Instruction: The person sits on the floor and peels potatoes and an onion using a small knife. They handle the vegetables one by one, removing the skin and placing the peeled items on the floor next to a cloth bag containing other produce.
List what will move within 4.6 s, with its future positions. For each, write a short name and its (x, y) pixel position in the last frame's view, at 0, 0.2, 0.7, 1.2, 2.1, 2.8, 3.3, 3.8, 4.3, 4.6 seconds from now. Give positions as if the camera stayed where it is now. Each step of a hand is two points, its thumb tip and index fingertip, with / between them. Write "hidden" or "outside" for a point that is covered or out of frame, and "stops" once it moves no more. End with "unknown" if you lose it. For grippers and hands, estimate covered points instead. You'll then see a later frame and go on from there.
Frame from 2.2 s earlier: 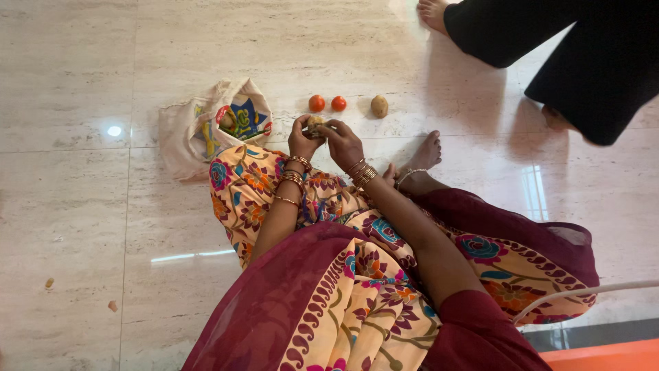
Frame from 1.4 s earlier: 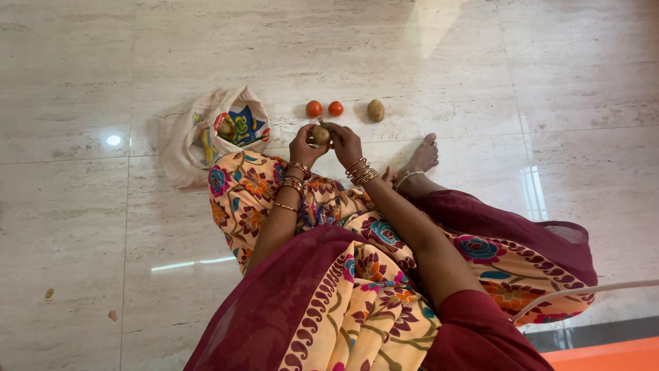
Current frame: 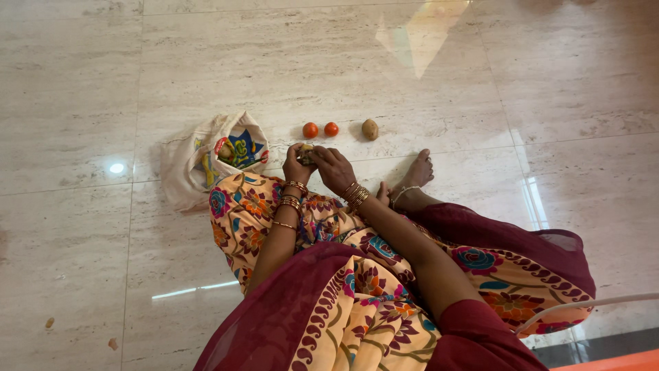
small green peeling knife: (306, 160) (309, 158) (318, 145) (308, 159) (305, 160) (320, 147) (306, 158) (318, 148) (310, 156) (321, 147)
right hand: (320, 163)/(311, 152) (320, 162)/(313, 151) (329, 154)/(323, 143) (323, 161)/(312, 154) (320, 163)/(311, 153) (329, 154)/(322, 144) (320, 158)/(312, 151) (329, 154)/(323, 144) (325, 156)/(317, 147) (331, 155)/(325, 145)

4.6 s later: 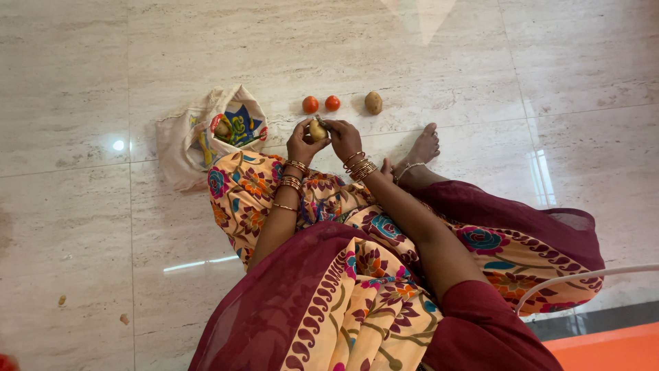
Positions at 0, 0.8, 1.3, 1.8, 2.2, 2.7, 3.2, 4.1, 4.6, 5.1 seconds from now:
small green peeling knife: (321, 123) (318, 120) (309, 125) (320, 119) (318, 121) (308, 131) (321, 121) (309, 129) (317, 124) (310, 132)

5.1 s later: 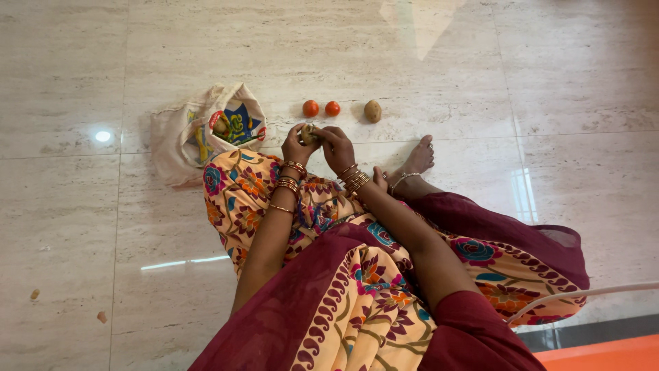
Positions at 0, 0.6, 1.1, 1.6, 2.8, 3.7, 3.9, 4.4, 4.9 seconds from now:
small yellowish potato: (307, 134) (315, 137) (307, 137) (318, 137) (322, 137) (320, 137) (320, 137) (307, 133) (313, 135)
small green peeling knife: (311, 136) (320, 128) (306, 140) (320, 126) (322, 125) (320, 126) (321, 126) (306, 139) (320, 128)
left hand: (321, 139)/(305, 125) (326, 144)/(312, 126) (319, 145)/(305, 127) (329, 146)/(312, 125) (329, 147)/(318, 127) (327, 145)/(319, 130) (327, 144)/(317, 129) (319, 141)/(307, 122) (327, 144)/(313, 124)

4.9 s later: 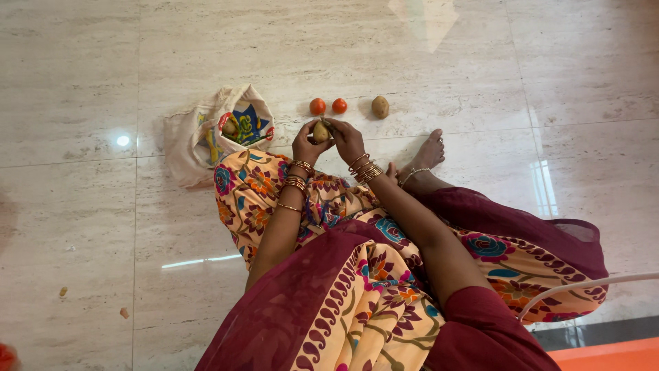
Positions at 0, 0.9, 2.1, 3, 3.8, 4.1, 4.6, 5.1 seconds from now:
small green peeling knife: (326, 125) (326, 127) (309, 135) (312, 136) (324, 125) (316, 136) (331, 125) (312, 138)
left hand: (334, 140)/(320, 121) (337, 144)/(319, 120) (328, 136)/(311, 120) (323, 136)/(307, 123) (330, 141)/(318, 127) (321, 133)/(309, 122) (333, 143)/(320, 123) (322, 136)/(306, 122)
right hand: (334, 131)/(329, 119) (338, 131)/(329, 122) (327, 136)/(318, 130) (326, 138)/(317, 131) (336, 133)/(328, 123) (328, 136)/(317, 129) (340, 132)/(331, 124) (327, 137)/(317, 132)

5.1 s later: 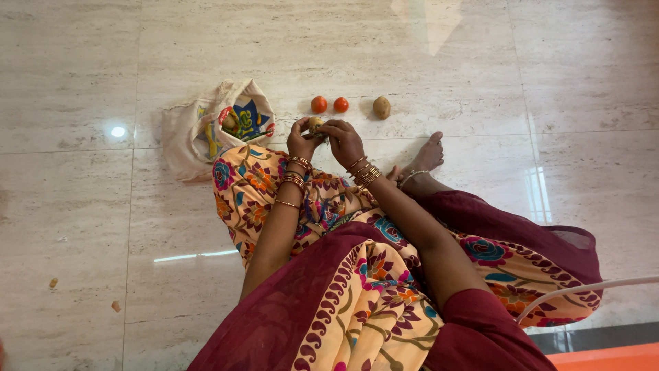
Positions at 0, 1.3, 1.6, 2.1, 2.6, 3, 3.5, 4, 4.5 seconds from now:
small green peeling knife: (316, 134) (330, 125) (327, 128) (325, 126) (324, 131) (324, 130) (328, 127) (330, 124) (320, 133)
left hand: (325, 133)/(309, 119) (329, 138)/(322, 120) (323, 131)/(316, 117) (327, 137)/(320, 117) (323, 133)/(310, 116) (332, 139)/(323, 118) (327, 133)/(313, 117) (333, 140)/(324, 118) (316, 128)/(305, 116)
right hand: (331, 134)/(321, 128) (340, 128)/(331, 117) (335, 127)/(329, 116) (338, 130)/(328, 119) (333, 133)/(326, 119) (337, 130)/(330, 119) (337, 132)/(330, 119) (337, 128)/(330, 116) (327, 129)/(318, 120)

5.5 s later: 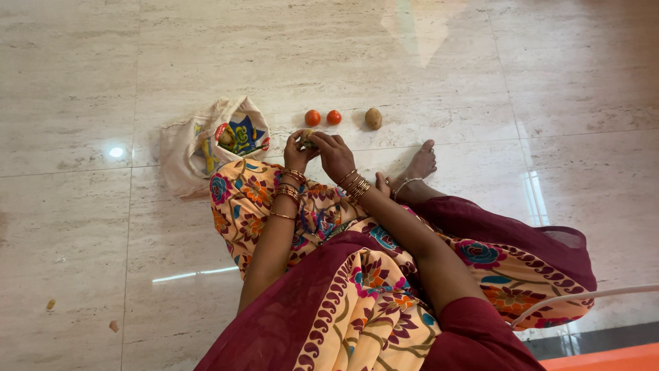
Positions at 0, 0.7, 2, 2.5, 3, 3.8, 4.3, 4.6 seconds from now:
small yellowish potato: (307, 138) (311, 135) (318, 137) (317, 135) (327, 137) (360, 122) stops
small green peeling knife: (308, 144) (319, 141) (323, 138) (330, 143) (317, 141) stops
left hand: (316, 143)/(305, 129) (319, 141)/(305, 130) (323, 144)/(317, 129) (324, 144)/(312, 126) (331, 150)/(312, 125) (320, 241)/(331, 230) (280, 330)/(286, 329) (290, 318)/(292, 313)
right hand: (322, 148)/(311, 135) (327, 142)/(321, 130) (331, 139)/(323, 127) (332, 136)/(325, 129) (333, 135)/(329, 133) (356, 131)/(363, 113) (354, 123)/(355, 111) (358, 122)/(356, 111)

